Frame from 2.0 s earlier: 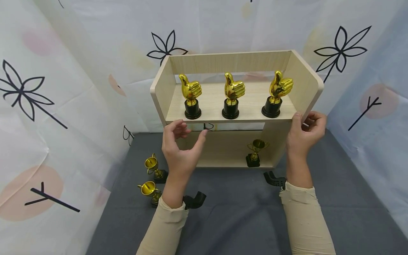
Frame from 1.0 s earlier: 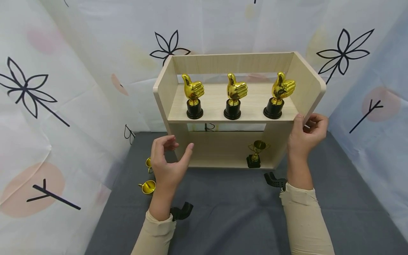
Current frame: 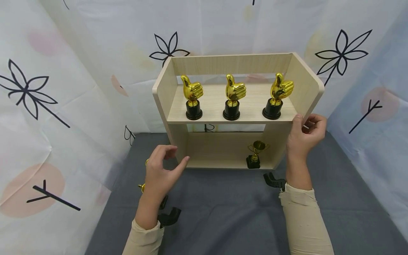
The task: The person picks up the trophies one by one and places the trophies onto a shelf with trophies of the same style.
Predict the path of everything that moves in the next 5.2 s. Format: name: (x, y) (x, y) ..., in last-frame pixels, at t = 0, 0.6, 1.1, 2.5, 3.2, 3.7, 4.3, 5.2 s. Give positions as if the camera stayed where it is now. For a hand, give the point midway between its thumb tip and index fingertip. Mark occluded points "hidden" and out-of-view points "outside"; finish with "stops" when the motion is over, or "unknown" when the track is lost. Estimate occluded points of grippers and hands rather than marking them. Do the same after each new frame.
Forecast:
small gold cup trophy with black base: (143, 188) (143, 188) (143, 188) (143, 188) (143, 188) (153, 191) stops
left hand: (181, 155) (181, 176) (173, 179) (155, 182) (154, 185) (155, 186) stops

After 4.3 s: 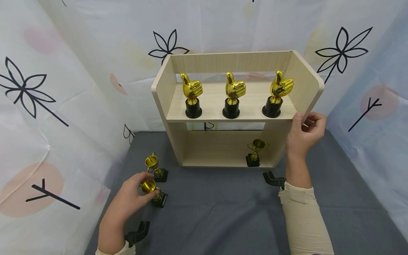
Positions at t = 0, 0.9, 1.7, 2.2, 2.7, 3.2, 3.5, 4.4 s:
small gold cup trophy with black base: (153, 191) (153, 191) (154, 191) (154, 191) (156, 190) (159, 189) (161, 189) (168, 185)
left hand: (154, 186) (155, 187) (156, 186) (157, 187) (159, 187) (161, 186) (163, 185) (171, 181)

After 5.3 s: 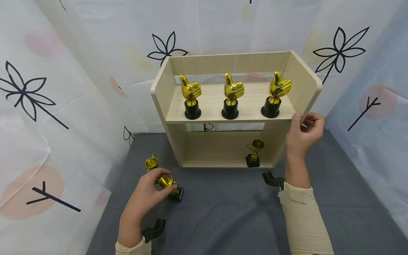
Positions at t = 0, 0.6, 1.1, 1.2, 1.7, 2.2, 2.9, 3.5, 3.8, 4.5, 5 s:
small gold cup trophy with black base: (170, 186) (171, 185) (173, 184) (174, 184) (175, 184) (178, 184) (181, 184) (183, 184) (183, 184) (187, 183) (188, 183)
left hand: (173, 182) (174, 181) (176, 182) (176, 182) (178, 182) (180, 181) (184, 181) (186, 181) (186, 180) (190, 180) (192, 180)

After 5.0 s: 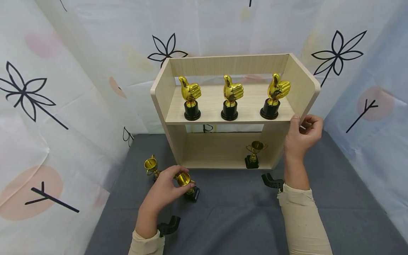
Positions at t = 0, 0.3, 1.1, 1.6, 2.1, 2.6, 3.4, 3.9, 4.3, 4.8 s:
small gold cup trophy with black base: (187, 183) (188, 183) (189, 181) (190, 179) (191, 178) (192, 176) (193, 173) (193, 170) (194, 168) (195, 166)
left hand: (191, 181) (192, 180) (193, 179) (194, 178) (195, 176) (196, 173) (196, 170) (196, 167) (197, 165) (198, 162)

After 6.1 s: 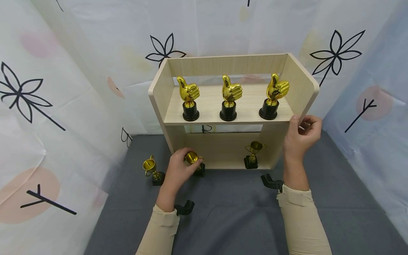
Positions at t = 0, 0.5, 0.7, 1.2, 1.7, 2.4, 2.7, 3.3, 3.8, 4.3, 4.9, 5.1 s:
small gold cup trophy with black base: (194, 161) (194, 160) (194, 158) (194, 157) (195, 156) stops
left hand: (198, 157) (198, 155) (197, 154) (198, 152) (198, 151) (200, 147) (200, 146) (200, 144) (200, 143) (197, 143) (194, 145) (194, 147)

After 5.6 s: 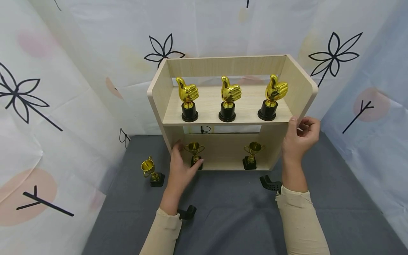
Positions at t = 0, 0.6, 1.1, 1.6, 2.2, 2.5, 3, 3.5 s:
left hand: (190, 151) (187, 155) (183, 155) (176, 157) (164, 158) (160, 158) (157, 159) (155, 160)

